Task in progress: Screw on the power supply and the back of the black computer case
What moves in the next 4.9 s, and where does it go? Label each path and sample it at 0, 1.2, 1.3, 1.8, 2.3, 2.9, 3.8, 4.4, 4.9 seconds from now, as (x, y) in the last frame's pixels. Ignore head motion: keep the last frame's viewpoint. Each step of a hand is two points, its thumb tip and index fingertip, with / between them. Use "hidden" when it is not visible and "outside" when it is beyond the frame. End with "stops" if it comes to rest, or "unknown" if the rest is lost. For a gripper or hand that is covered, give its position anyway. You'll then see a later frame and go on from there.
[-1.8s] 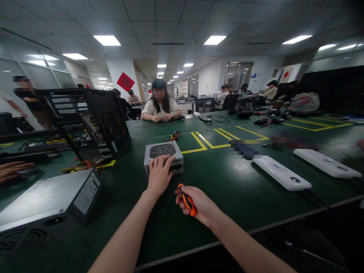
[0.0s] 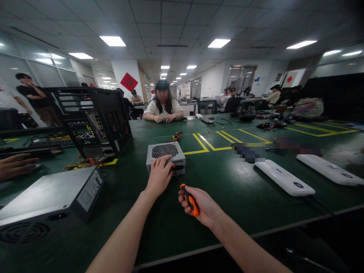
left hand: (171, 171)/(175, 168) (178, 173)/(181, 175) (179, 173)/(181, 176) (179, 172)/(178, 178) (180, 171)/(179, 179) (182, 175)/(183, 177) (182, 174)/(178, 180) (181, 176)/(181, 180) (182, 175)/(177, 181)
right hand: (184, 186)/(182, 192) (184, 199)/(186, 188) (185, 198)/(186, 188) (181, 199)/(183, 190) (181, 196)/(182, 191) (188, 193)/(185, 190) (179, 198)/(181, 192) (185, 191)/(185, 192) (183, 196)/(183, 193)

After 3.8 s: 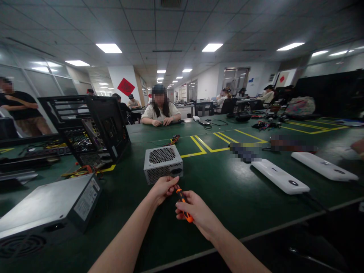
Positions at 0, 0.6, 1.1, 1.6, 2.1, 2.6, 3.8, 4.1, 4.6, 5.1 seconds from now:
orange and black screwdriver: (183, 198) (185, 198) (182, 197) (183, 198) (183, 200) (193, 198) (193, 196) (194, 197) (195, 196) (196, 194)
left hand: (180, 177)/(176, 184) (179, 180)/(178, 184) (179, 179)/(175, 185) (178, 179)/(177, 184) (180, 177)/(175, 185) (177, 179)/(177, 180) (177, 176)/(178, 175) stops
right hand: (177, 202)/(179, 196) (183, 195)/(183, 196) (180, 200)/(181, 197) (179, 199)/(181, 196) (181, 197)/(179, 197) (192, 194)/(189, 194) (192, 192)/(191, 193) (192, 193)/(191, 193) (190, 194)/(192, 192) (196, 188)/(195, 189)

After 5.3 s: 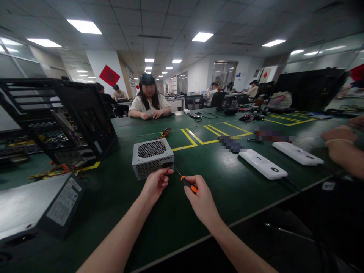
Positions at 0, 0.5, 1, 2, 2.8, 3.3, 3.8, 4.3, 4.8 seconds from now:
left hand: (169, 169)/(170, 168) (169, 170)/(170, 169) (168, 170)/(170, 168) (169, 172)/(170, 164) (167, 168)/(169, 164) (167, 167)/(168, 163) (167, 167)/(167, 164) (166, 167)/(167, 164) (166, 169)/(166, 158)
right hand: (187, 186)/(185, 181) (189, 184)/(184, 180) (191, 188)/(185, 180) (195, 188)/(192, 178) (191, 191)/(184, 181) (190, 192)/(184, 182) (189, 185)/(187, 180) (188, 189)/(183, 181) (190, 193)/(184, 189)

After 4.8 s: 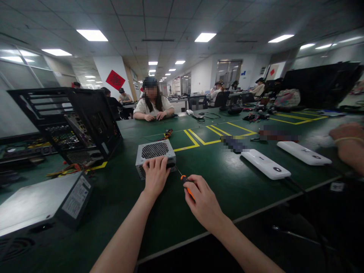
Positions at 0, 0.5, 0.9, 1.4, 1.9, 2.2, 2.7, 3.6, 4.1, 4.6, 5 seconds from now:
right hand: (189, 190)/(184, 187) (190, 190)/(187, 182) (190, 189)/(188, 184) (190, 190)/(186, 184) (190, 192)/(185, 183) (190, 189)/(187, 183) (190, 190)/(187, 184) (191, 190)/(187, 183) (186, 187)/(188, 184) (188, 185)/(189, 181) (185, 193)/(185, 187)

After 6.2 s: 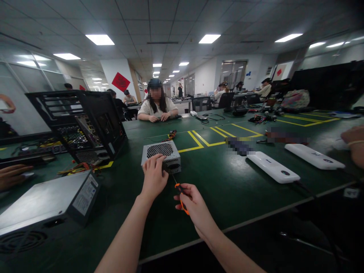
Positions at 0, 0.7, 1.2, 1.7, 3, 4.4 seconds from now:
left hand: (163, 170)/(166, 159) (170, 174)/(173, 174) (169, 174)/(172, 170) (173, 174)/(174, 171) (174, 172)/(174, 172) (174, 171)/(173, 175)
right hand: (181, 193)/(181, 186) (180, 191)/(181, 188) (177, 192)/(179, 190) (180, 189)/(179, 190) (182, 205)/(173, 193) (180, 206)/(171, 192)

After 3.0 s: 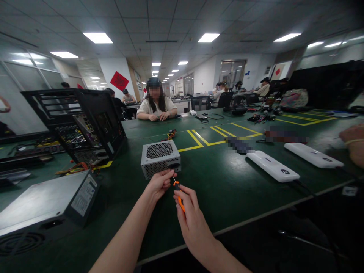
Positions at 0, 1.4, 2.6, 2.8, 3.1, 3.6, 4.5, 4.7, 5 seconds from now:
right hand: (182, 205)/(173, 192) (180, 206)/(171, 192) (179, 197)/(178, 190) (182, 198)/(175, 191) (175, 200)/(178, 186) (182, 201)/(175, 188) (180, 201)/(173, 192) (179, 201)/(173, 193) (185, 200)/(177, 192)

